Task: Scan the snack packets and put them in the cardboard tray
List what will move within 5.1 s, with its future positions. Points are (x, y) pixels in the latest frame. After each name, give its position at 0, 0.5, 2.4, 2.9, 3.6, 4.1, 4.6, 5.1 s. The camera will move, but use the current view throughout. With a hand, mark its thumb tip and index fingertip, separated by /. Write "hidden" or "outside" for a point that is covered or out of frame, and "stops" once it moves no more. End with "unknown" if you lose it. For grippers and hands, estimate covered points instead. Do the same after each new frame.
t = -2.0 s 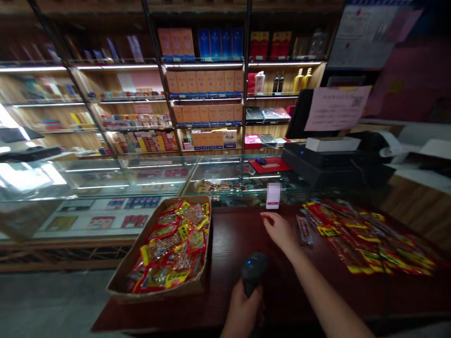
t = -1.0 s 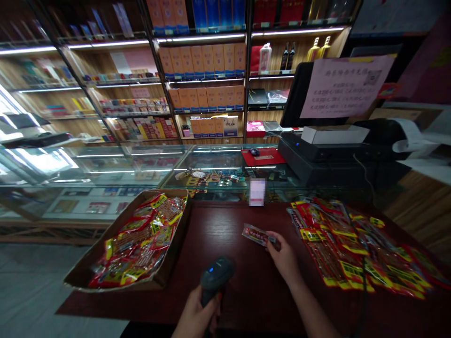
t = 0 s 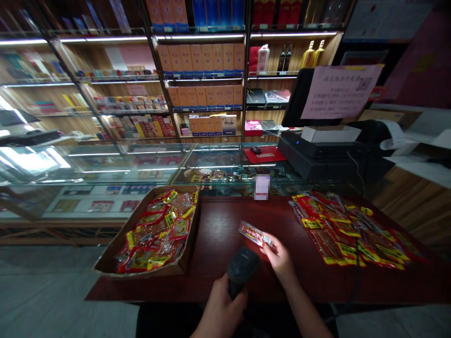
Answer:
black handheld barcode scanner: (242, 269) (235, 271) (220, 259) (223, 260) (221, 260) (231, 271) (235, 281) (212, 260)
long yellow-ended snack packet: hidden hidden hidden hidden (261, 255) (262, 252) (253, 249) (200, 228)
left hand: (249, 290)/(246, 289) (241, 288)/(237, 291) (227, 266)/(227, 267) (230, 273)/(228, 271) (227, 270)/(227, 270) (239, 290)/(236, 289) (236, 310)/(237, 308) (222, 266)/(218, 274)
right hand: (263, 244)/(263, 235) (262, 243)/(264, 234) (199, 214)/(198, 206) unknown

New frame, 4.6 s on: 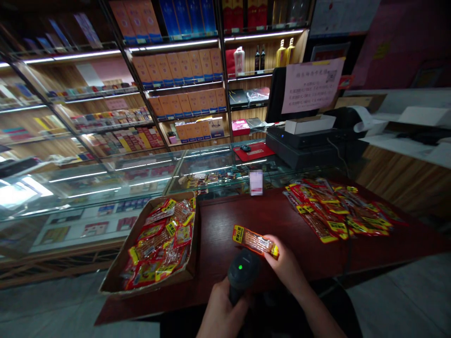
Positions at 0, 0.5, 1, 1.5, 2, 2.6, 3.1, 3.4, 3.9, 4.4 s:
black handheld barcode scanner: (242, 273) (218, 259) (219, 258) (221, 257) (225, 264) (227, 260) (219, 263) (219, 265) (222, 260) (224, 262)
long yellow-ended snack packet: (256, 241) (203, 230) (150, 246) stops
small clear snack stick packet: hidden hidden hidden (274, 211) (258, 227) (254, 233) (184, 223) hidden hidden hidden
long yellow-ended snack packet: hidden hidden hidden (313, 231) (313, 231) (313, 231) (313, 231) (313, 231) (294, 231) (255, 240)
left hand: (247, 299)/(248, 298) (229, 262)/(226, 272) (227, 264)/(225, 274) (228, 263)/(226, 273) (233, 274)/(229, 279) (234, 277)/(233, 276) (227, 270)/(225, 274) (226, 271)/(224, 278) (231, 267)/(228, 277) (233, 271)/(228, 278)
right hand: (267, 253)/(263, 239) (212, 236)/(215, 218) (249, 208)/(252, 199) (270, 229)/(274, 221) (264, 232)/(259, 221) (263, 240)/(257, 227) (184, 235)/(184, 216) (191, 230)/(188, 214) (279, 241)/(282, 228) (268, 247)/(270, 236)

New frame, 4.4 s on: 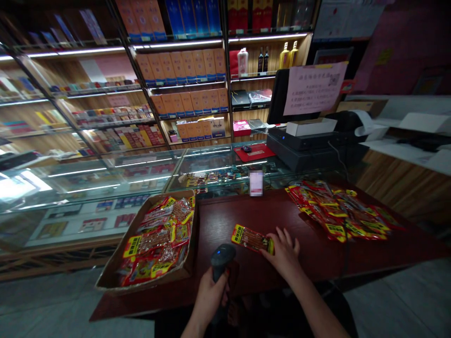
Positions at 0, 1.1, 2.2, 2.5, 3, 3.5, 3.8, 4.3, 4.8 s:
black handheld barcode scanner: (221, 260) (237, 268) (212, 273) (217, 260) (218, 259) (218, 260) (232, 263) (242, 264) (222, 258)
long yellow-ended snack packet: (253, 239) (248, 246) (155, 257) (150, 256) stops
long yellow-ended snack packet: hidden hidden hidden hidden (286, 216) (255, 235) (254, 236) (254, 236) (219, 223)
left hand: (230, 269)/(226, 277) (245, 286)/(242, 286) (222, 269)/(219, 278) (225, 268)/(221, 279) (225, 266)/(222, 279) (227, 267)/(222, 278) (239, 277)/(236, 280) (245, 285)/(248, 280) (230, 266)/(228, 271)
right hand: (265, 247)/(268, 236) (259, 254)/(261, 242) (178, 244)/(178, 231) (274, 212)/(271, 203) (280, 217)/(276, 214) (262, 242)/(266, 230) (264, 246)/(264, 234) (264, 245)/(263, 234) (230, 230)/(229, 217)

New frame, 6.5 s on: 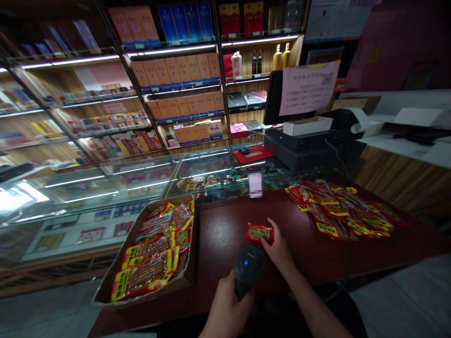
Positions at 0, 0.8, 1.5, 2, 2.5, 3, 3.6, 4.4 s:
black handheld barcode scanner: (247, 268) (244, 267) (248, 262) (253, 254) (255, 248) (253, 246) (249, 261) (252, 268)
small red snack packet: (260, 233) (259, 233) (260, 233) (259, 233) (259, 233) (259, 232) (265, 229) (271, 225)
left hand: (249, 293)/(253, 288) (249, 286)/(249, 287) (252, 280)/(252, 280) (256, 270)/(256, 272) (260, 263)/(258, 262) (259, 261)/(257, 260) (254, 283)/(253, 282) (258, 288)/(258, 288)

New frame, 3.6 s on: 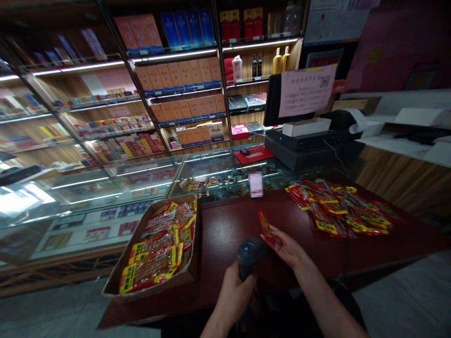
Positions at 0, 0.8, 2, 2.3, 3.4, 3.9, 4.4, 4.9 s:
black handheld barcode scanner: (249, 256) (252, 263) (261, 247) (260, 247) (230, 246) (231, 254) stops
small red snack packet: (266, 227) (271, 223) (268, 224) (269, 222) (145, 275) stops
left hand: (254, 276)/(254, 276) (258, 281)/(258, 281) (265, 261)/(264, 260) (262, 263)/(262, 262) (235, 257)/(237, 263) (240, 262)/(238, 270) stops
right hand: (270, 231)/(269, 226) (275, 229)/(278, 225) (275, 230)/(275, 225) (274, 227)/(274, 224) (178, 246)/(176, 235) (303, 195)/(312, 185) (304, 195)/(300, 193) (266, 238)/(269, 228)

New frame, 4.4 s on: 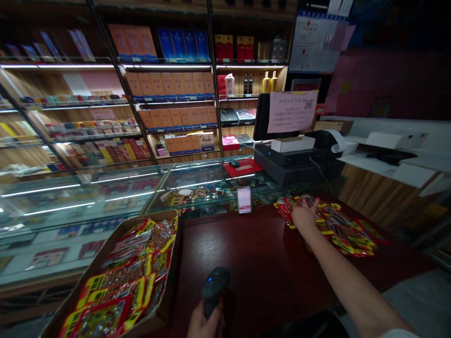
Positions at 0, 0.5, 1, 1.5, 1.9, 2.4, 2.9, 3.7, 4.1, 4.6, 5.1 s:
black handheld barcode scanner: (214, 288) (216, 286) (216, 289) (236, 302) (236, 301) (237, 297) (210, 294) (214, 289) (216, 292) (225, 300) (209, 300)
small red snack packet: hidden (250, 255) (247, 250) (247, 249) (252, 245) (251, 247) (186, 252) (113, 295) stops
small clear snack stick packet: hidden (285, 230) (285, 230) (285, 230) (285, 230) (285, 230) (285, 230) (280, 241) (261, 252) (255, 261) (207, 259)
left hand: (222, 298)/(221, 307) (226, 300)/(222, 308) (227, 300)/(223, 307) (242, 328)/(239, 324) (245, 325)/(242, 327) (241, 321)/(243, 323) (221, 301)/(218, 306) (224, 301)/(220, 305) (227, 308)/(223, 310) (231, 325)/(230, 326) (219, 311)/(218, 314)
right hand: (294, 213)/(289, 210) (254, 263)/(258, 250) (254, 258)/(253, 244) (254, 258)/(256, 246) (258, 254)/(257, 245) (257, 257)/(257, 248) (194, 252)/(191, 239) (267, 256)/(274, 244) (263, 260)/(264, 252) (260, 271)/(253, 258) (208, 270)/(202, 253)

